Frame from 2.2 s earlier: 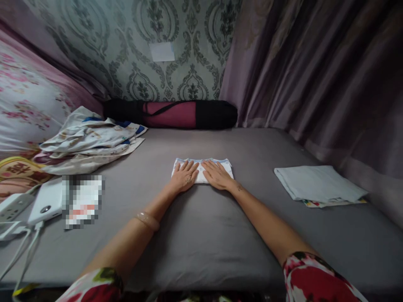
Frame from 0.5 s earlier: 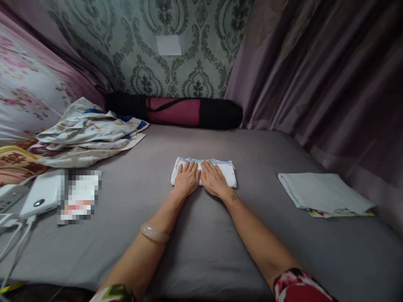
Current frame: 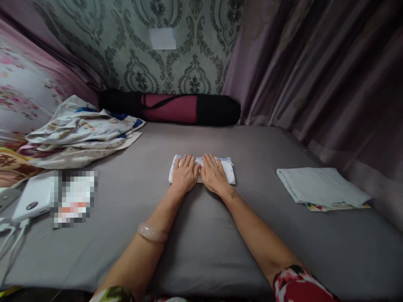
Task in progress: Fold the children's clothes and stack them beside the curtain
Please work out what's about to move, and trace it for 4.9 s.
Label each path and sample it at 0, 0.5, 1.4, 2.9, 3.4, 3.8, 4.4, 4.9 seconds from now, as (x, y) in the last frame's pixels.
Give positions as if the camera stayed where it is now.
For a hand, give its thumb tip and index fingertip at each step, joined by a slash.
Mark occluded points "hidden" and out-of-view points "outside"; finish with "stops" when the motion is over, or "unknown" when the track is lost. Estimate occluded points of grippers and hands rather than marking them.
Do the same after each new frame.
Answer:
left hand: (198, 167)/(195, 158) (196, 166)/(192, 158) (186, 164)/(180, 156) (171, 152)/(179, 157) (166, 151)/(173, 151) (161, 150)/(170, 150) (176, 153)/(180, 151) (197, 169)/(198, 162)
right hand: (202, 168)/(202, 158) (206, 167)/(208, 158) (217, 163)/(222, 155) (197, 164)/(202, 156) (188, 167)/(192, 157) (176, 164)/(180, 154) (180, 168)/(182, 155) (200, 170)/(199, 161)

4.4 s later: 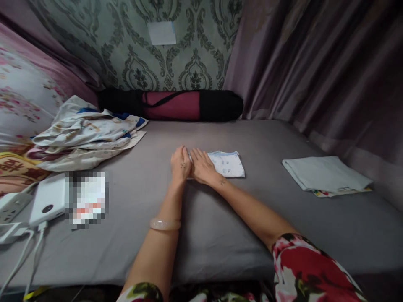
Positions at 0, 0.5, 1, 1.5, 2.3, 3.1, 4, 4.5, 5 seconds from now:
white baby garment with blue trim: (213, 164) (213, 164) (213, 164) (213, 164) (213, 164) (213, 166) (219, 156) (215, 160) (214, 167)
left hand: (185, 149)/(188, 147) (206, 164)/(205, 158) (205, 163)/(202, 156) (200, 161)/(195, 154) (198, 162)/(191, 155) (189, 160)/(189, 156) (193, 147)/(193, 145) (182, 164)/(191, 161) (178, 178)/(193, 173)
right hand: (190, 164)/(190, 152) (209, 166)/(207, 157) (212, 164)/(213, 155) (217, 161)/(220, 153) (223, 159)/(226, 152) (227, 155)/(225, 151) (239, 147)/(236, 145) (240, 161)/(231, 161) (239, 174)/(231, 173)

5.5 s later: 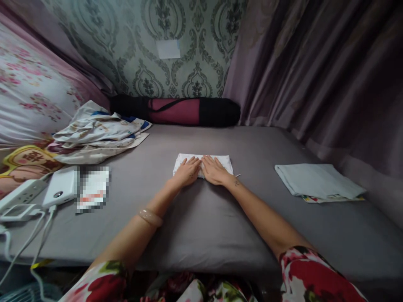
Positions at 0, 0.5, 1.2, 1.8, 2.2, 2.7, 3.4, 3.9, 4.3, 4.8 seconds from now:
left hand: (198, 167)/(201, 161) (201, 165)/(199, 158) (198, 162)/(198, 157) (201, 164)/(201, 156) (199, 163)/(197, 157) (193, 162)/(189, 156) (176, 152)/(178, 149) (175, 152)/(177, 150) stops
right hand: (203, 167)/(202, 158) (204, 164)/(203, 156) (200, 164)/(199, 156) (204, 165)/(204, 156) (206, 164)/(209, 156) (210, 163)/(216, 156) (215, 161)/(219, 154) (210, 162)/(213, 155) (203, 162)/(205, 155) (195, 162)/(198, 155)

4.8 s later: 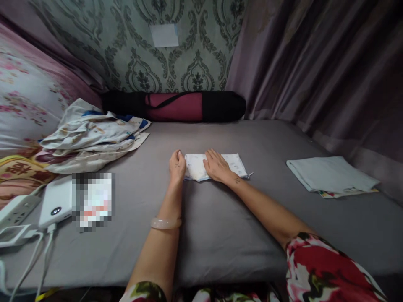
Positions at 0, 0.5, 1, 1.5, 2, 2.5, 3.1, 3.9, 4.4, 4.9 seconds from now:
white baby garment with blue trim: (214, 166) (214, 166) (214, 166) (214, 166) (214, 166) (214, 166) (215, 168) (214, 168) (216, 168) (270, 165)
left hand: (180, 153)/(182, 150) (179, 152)/(181, 149) (180, 153)/(182, 149) (185, 153)/(187, 150) (193, 156)/(193, 152) (200, 163)/(202, 158) (196, 162)/(189, 155) (192, 166)/(188, 171) (196, 160)/(191, 163) unknown
right hand: (205, 162)/(206, 154) (196, 163)/(199, 155) (185, 164)/(187, 155) (197, 163)/(199, 154) (208, 164)/(210, 155) (220, 163)/(223, 156) (234, 159)/(232, 153) unknown

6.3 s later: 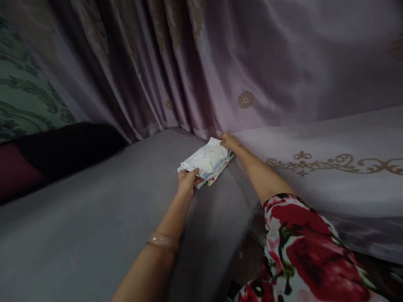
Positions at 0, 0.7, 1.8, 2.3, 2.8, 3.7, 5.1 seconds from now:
white baby garment with blue trim: (206, 159) (204, 163) (165, 180) stops
left hand: (200, 168)/(194, 168) (197, 178)/(192, 177) (33, 244)/(32, 247) (35, 248)/(36, 243) unknown
right hand: (222, 143)/(219, 140) (206, 145)/(208, 144) (196, 155)/(199, 150) (180, 170)/(181, 162) (184, 169)/(184, 162) (33, 295)/(46, 263) (27, 300)/(37, 268)

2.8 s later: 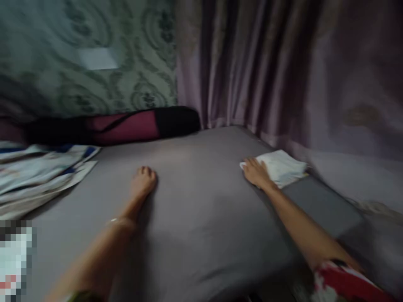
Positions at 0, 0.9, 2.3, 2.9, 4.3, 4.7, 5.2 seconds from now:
white baby garment with orange cartoon print: (25, 169) (25, 169) (34, 160) (115, 166) (179, 175) (175, 175) (175, 166)
right hand: (245, 166)/(245, 160) (150, 196)/(153, 183) (148, 196)/(151, 183) (148, 195)/(150, 185) (200, 167)/(200, 170) (162, 170)/(159, 166) (173, 151)/(174, 150)

